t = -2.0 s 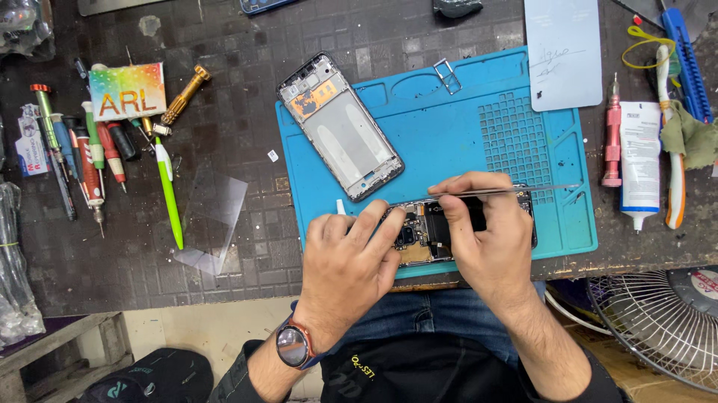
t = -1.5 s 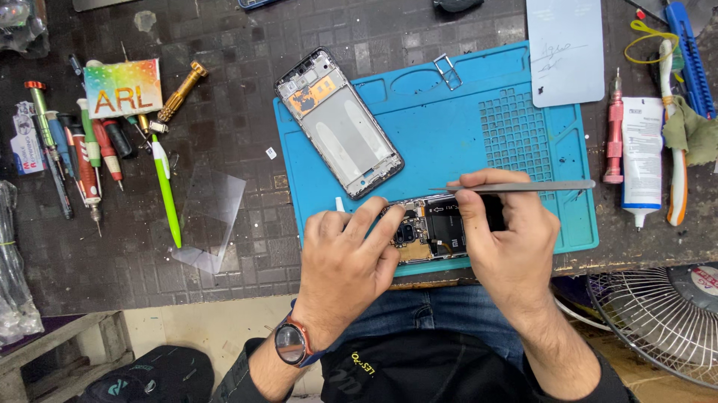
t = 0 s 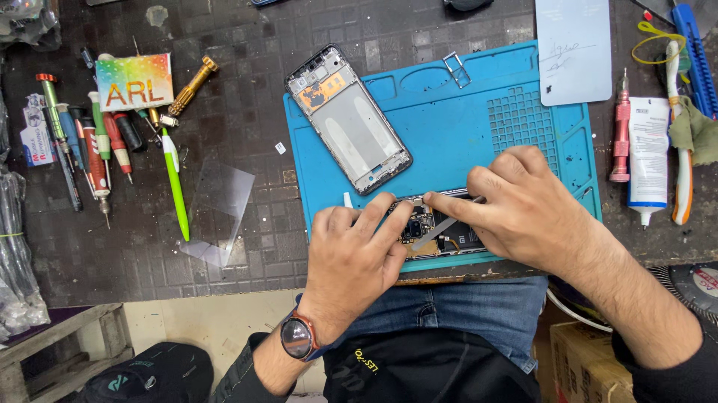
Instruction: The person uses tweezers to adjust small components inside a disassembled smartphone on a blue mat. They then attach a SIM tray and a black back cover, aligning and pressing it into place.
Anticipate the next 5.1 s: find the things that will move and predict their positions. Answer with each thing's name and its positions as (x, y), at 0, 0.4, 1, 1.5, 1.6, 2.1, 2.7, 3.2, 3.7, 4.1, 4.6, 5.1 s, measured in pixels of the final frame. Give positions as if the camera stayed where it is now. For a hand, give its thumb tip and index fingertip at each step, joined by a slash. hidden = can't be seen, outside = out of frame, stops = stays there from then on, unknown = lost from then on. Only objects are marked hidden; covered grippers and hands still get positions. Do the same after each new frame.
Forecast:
metal tweezers: (447, 224) (445, 217) (449, 215) (508, 177) (551, 161) (495, 173) (482, 183) (495, 179) (481, 189) (504, 180) stops
left hand: (392, 240)/(406, 203) (390, 239)/(406, 203) (393, 236)/(405, 202) (393, 241)/(415, 201) (392, 239)/(414, 201) (392, 239)/(408, 201) (392, 239)/(410, 201) (391, 241)/(408, 202) (392, 241)/(410, 204) (390, 241)/(405, 201) (396, 241)/(421, 197) (401, 240)/(425, 193)
right hand: (468, 209)/(428, 197) (463, 205)/(433, 194) (463, 212)/(442, 194) (527, 171)/(500, 149) (515, 167)/(508, 147) (449, 184)/(459, 173) (437, 192)/(448, 185) (445, 188)/(453, 186) (439, 191)/(442, 184) (460, 184)/(468, 174) (454, 187)/(461, 181) (459, 187)/(469, 183)

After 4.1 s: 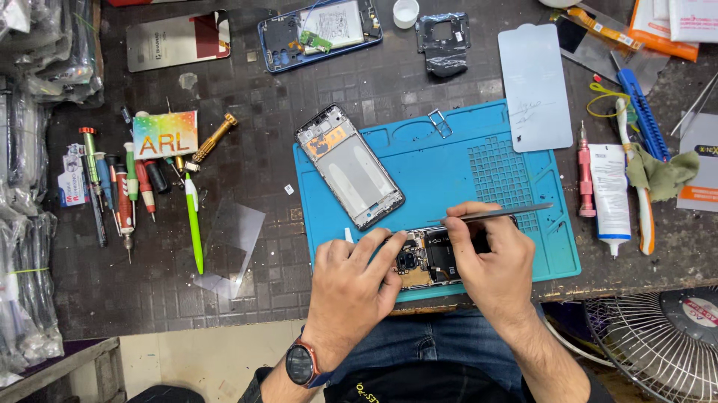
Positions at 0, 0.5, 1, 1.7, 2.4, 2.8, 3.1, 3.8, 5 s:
metal tweezers: (488, 214) (486, 216) (490, 214) (488, 214) (514, 211) (517, 209) (500, 209) (490, 212) (483, 212)
left hand: (388, 269)/(402, 232) (393, 269)/(416, 228) (397, 268)/(419, 225) (397, 268)/(422, 222) (399, 265)/(433, 217) (403, 262)/(436, 216) (395, 265)/(420, 224) stops
right hand: (450, 217)/(457, 208) (445, 219)/(451, 214) (449, 220)/(458, 217) (447, 217)/(457, 214) (470, 211)/(476, 213) (472, 209)/(479, 209) (459, 213)/(466, 204) (447, 218)/(454, 214) (442, 216)/(450, 212)

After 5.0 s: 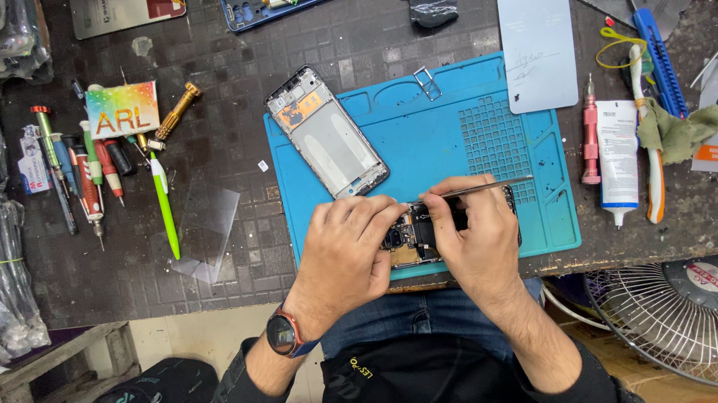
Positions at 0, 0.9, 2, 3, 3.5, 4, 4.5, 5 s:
metal tweezers: (473, 189) (478, 186) (481, 188) (477, 187) (479, 192) (522, 182) (606, 202) (631, 250)
right hand: (429, 196)/(438, 191) (431, 196)/(438, 192) (437, 193)/(444, 189) (435, 195)/(444, 190) (431, 196)/(439, 192) (482, 185)/(482, 188) (593, 208)/(554, 212) (628, 248)/(585, 238)

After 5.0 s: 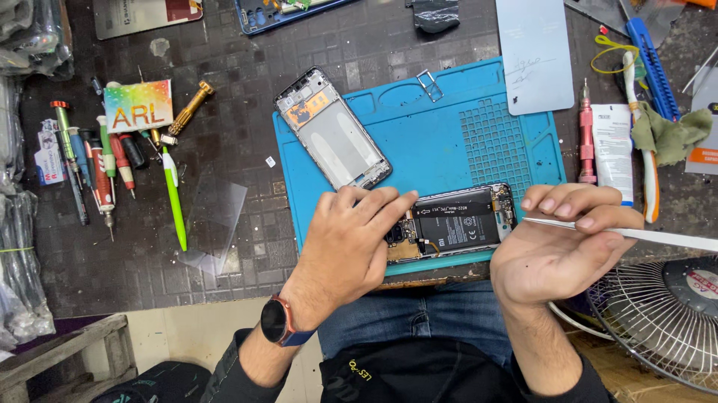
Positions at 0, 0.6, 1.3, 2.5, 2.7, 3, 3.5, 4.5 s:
metal tweezers: (623, 233) (623, 274) (635, 255) (531, 165) (520, 165) (507, 158) stops
left hand: (377, 237)/(411, 191) (348, 252)/(350, 226) (339, 241)/(324, 213) (395, 266)/(389, 221) (373, 259)/(331, 203) (345, 248)/(305, 210) (327, 243)/(295, 216) (341, 245)/(327, 227)
right hand: (620, 233)/(580, 228) (616, 232)/(583, 213) (626, 222)/(613, 183) (536, 184)/(547, 163) (525, 185)/(539, 168) (537, 193)/(546, 178) (526, 194)/(534, 188) (531, 213)/(549, 203)

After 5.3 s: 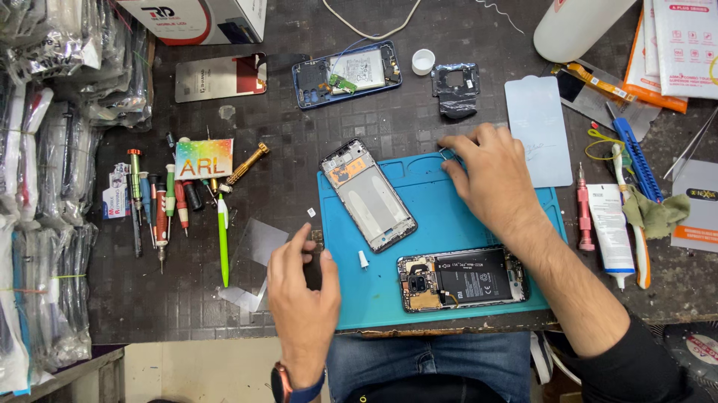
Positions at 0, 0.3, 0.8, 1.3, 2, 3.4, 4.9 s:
SIM tray: (448, 156) (452, 155) (454, 156) (462, 159) (476, 259) (486, 266) (462, 264)
small white SIM card: (311, 212) (311, 212) (308, 208) (321, 218) (458, 267) (454, 259) (459, 256)
left hand: (325, 257)/(306, 229) (312, 217)/(306, 207) (305, 213)/(299, 213) (319, 221)/(310, 209) (455, 269)/(459, 250) (443, 263)/(448, 255) (454, 263)/(457, 259)
right hand: (445, 166)/(444, 142) (450, 165)/(449, 149) (454, 159)/(451, 150) (466, 151)/(470, 144) (488, 253)/(493, 248) (497, 268)/(501, 271) (468, 279)/(468, 283)

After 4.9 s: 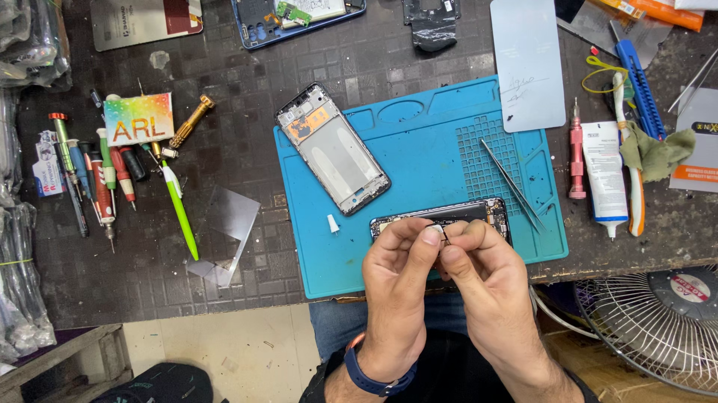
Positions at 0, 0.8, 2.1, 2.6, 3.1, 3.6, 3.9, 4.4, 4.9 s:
opened smartphone with black battery: (441, 223) (441, 223) (446, 240) (443, 256) (432, 271) (413, 226) (395, 216) (394, 213) (407, 187)
SIM tray: (442, 234) (440, 240) (498, 226) (502, 214) (501, 210) (512, 221) (501, 229) (502, 230) (485, 235)
small white SIM card: (436, 229) (434, 234) (494, 221) (498, 207) (496, 204) (508, 216) (496, 224) (499, 225) (479, 231)
left hand: (431, 236)/(435, 229) (430, 242)/(425, 234) (434, 279)/(396, 219) (445, 269)/(415, 246) (431, 270)/(450, 257) (407, 245)/(446, 207) (369, 202)/(429, 173) (364, 199)/(402, 175) (419, 209)/(388, 157)
right hand: (449, 251)/(450, 254) (448, 252)/(456, 252) (510, 233)/(511, 236) (511, 219)/(513, 224) (514, 217)/(515, 223) (526, 228)/(531, 233) (514, 235)/(517, 240) (518, 236)/(521, 242) (500, 240)/(503, 239)

